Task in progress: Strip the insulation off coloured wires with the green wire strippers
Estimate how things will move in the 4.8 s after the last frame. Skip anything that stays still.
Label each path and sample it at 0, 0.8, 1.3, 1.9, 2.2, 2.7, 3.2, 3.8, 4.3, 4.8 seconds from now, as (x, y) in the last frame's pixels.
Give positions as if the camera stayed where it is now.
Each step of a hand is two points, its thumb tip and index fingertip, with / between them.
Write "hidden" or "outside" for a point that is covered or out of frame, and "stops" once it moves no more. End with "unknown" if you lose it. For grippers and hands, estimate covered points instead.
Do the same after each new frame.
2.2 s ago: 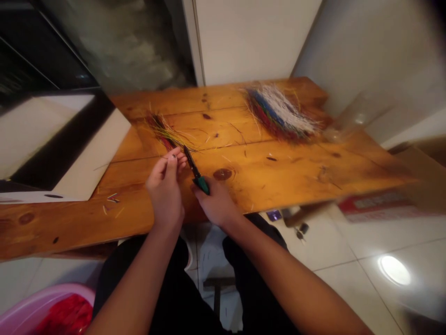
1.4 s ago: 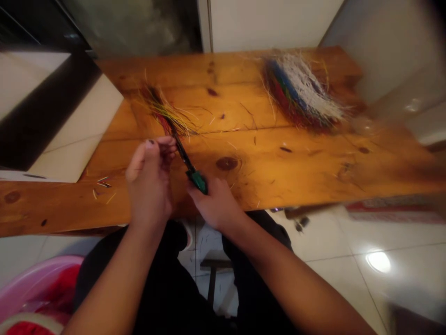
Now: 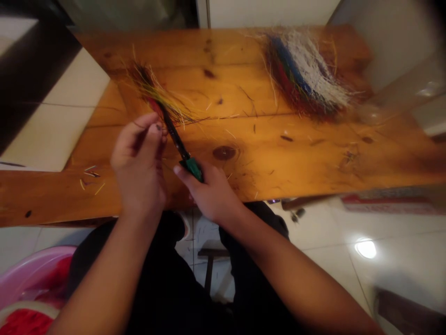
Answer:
green-handled wire strippers: (186, 158) (180, 147) (173, 146) (178, 147) (179, 148) (180, 148) (181, 148) (181, 149) (184, 151) (196, 143)
thin insulated wire: (160, 125) (157, 123) (147, 120) (147, 124) (148, 126) (154, 131) (148, 125) (148, 125) (141, 121) (164, 123)
left hand: (158, 128)/(154, 116) (158, 123)/(158, 119) (149, 123)/(148, 118) (145, 123)/(138, 128) (150, 126)/(134, 136) (157, 131)/(141, 145) (151, 127)/(136, 143) (150, 127)/(137, 137) (134, 123)/(153, 119) (165, 119)/(183, 135)
right hand: (173, 165)/(179, 177) (168, 160)/(185, 168) (162, 159)/(180, 169) (166, 162)/(185, 170) (166, 161)/(185, 170) (170, 161)/(186, 171) (173, 162)/(187, 172) (173, 159)/(187, 176) (172, 159)/(189, 171) (186, 150)/(198, 166)

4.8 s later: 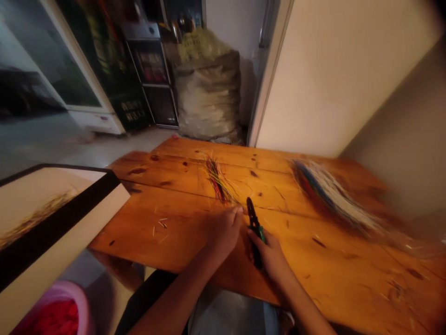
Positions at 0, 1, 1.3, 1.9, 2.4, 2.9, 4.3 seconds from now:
green-handled wire strippers: (254, 224) (263, 233) (257, 231) (255, 230) (256, 231) (260, 229) (258, 226)
left hand: (243, 206)/(248, 217) (243, 208)/(233, 225) (240, 208)/(230, 225) (242, 211)/(233, 227) (243, 211)/(235, 227) (243, 211)/(238, 227) (239, 206)/(236, 221)
right hand: (248, 228)/(251, 243) (258, 245)/(258, 250) (252, 245)/(251, 251) (249, 244)/(249, 250) (250, 244)/(257, 255) (253, 237)/(262, 251) (251, 235)/(257, 242)

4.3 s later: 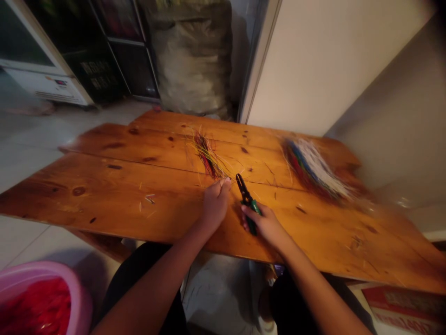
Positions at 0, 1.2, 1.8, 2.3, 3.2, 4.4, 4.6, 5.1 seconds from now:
left hand: (229, 179)/(225, 194) (230, 181)/(227, 195) (232, 183)/(228, 198) (235, 177)/(232, 192) (235, 179)/(237, 185) (236, 178)/(233, 189) (239, 181)/(230, 189) (238, 181)/(229, 189)
right hand: (240, 206)/(244, 212) (240, 207)/(245, 218) (242, 207)/(247, 217) (246, 199)/(251, 210) (240, 195)/(242, 202) (245, 201)/(241, 206) (245, 202)/(241, 207) (244, 200)/(248, 215)

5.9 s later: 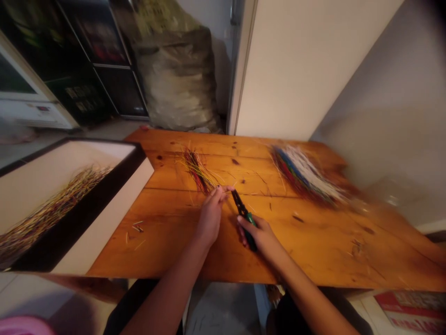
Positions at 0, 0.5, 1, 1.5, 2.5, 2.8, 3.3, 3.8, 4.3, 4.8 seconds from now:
green-handled wire strippers: (242, 211) (246, 207) (239, 212) (243, 210) (243, 214) (242, 217) (238, 218) (295, 189) (240, 224) (238, 224)
thin insulated wire: (224, 188) (222, 189) (217, 183) (219, 186) (217, 195) (219, 198) (219, 198) (218, 207) (217, 202) (217, 202)
left hand: (221, 188)/(228, 192) (220, 184)/(222, 196) (214, 181)/(214, 193) (221, 182)/(228, 192) (217, 202)/(215, 212) (222, 205)/(219, 217) (223, 205)/(218, 216) (222, 206)/(217, 225) (223, 210)/(217, 223) (225, 207)/(220, 223)
right hand: (237, 215)/(243, 230) (241, 212)/(245, 223) (234, 215)/(240, 228) (238, 215)/(243, 227) (240, 222)/(242, 231) (238, 225)/(240, 235) (234, 225)/(245, 243) (275, 193)/(275, 206) (238, 233)/(240, 245) (234, 232)/(242, 249)

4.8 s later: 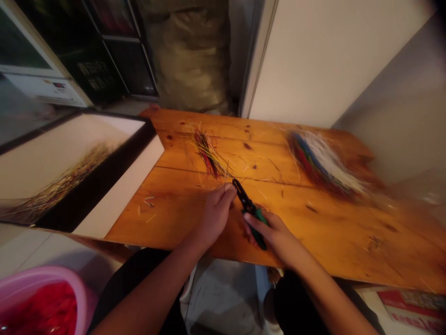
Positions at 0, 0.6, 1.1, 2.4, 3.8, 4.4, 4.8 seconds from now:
green-handled wire strippers: (248, 206) (274, 195) (252, 207) (250, 207) (248, 179) (251, 181) (260, 176)
thin insulated wire: (227, 181) (227, 186) (228, 183) (226, 184) (221, 172) (231, 172) (228, 168)
left hand: (235, 188)/(229, 203) (229, 192)/(223, 204) (235, 193)/(228, 206) (233, 192)/(225, 205) (227, 172)/(224, 181) (237, 171)/(237, 186) (231, 170)/(224, 183)
right hand: (244, 213)/(250, 230) (273, 200)/(268, 207) (250, 216)/(249, 225) (245, 217)/(254, 230) (242, 183)/(249, 193) (246, 187)/(250, 195) (254, 184)/(256, 190)

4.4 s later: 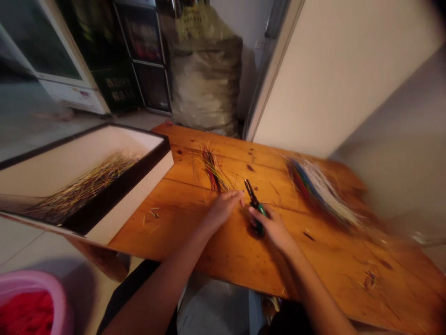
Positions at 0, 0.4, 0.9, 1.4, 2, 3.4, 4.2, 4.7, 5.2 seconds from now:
green-handled wire strippers: (254, 202) (264, 199) (250, 208) (253, 208) (261, 202) (257, 206) (258, 207) (259, 205) (279, 196)
left hand: (243, 192)/(242, 205) (238, 190)/(231, 201) (238, 195)/(232, 203) (240, 196)/(233, 204) (244, 195)/(239, 205) (242, 191)/(248, 197) (245, 194)/(247, 197) (244, 197)/(240, 208) (240, 193)/(235, 205)
right hand: (250, 207)/(252, 215) (258, 206)/(259, 211) (246, 216)/(247, 224) (248, 214)/(253, 225) (256, 206)/(260, 215) (254, 213)/(253, 221) (253, 212)/(260, 225) (254, 210)/(261, 220) (275, 194)/(273, 205)

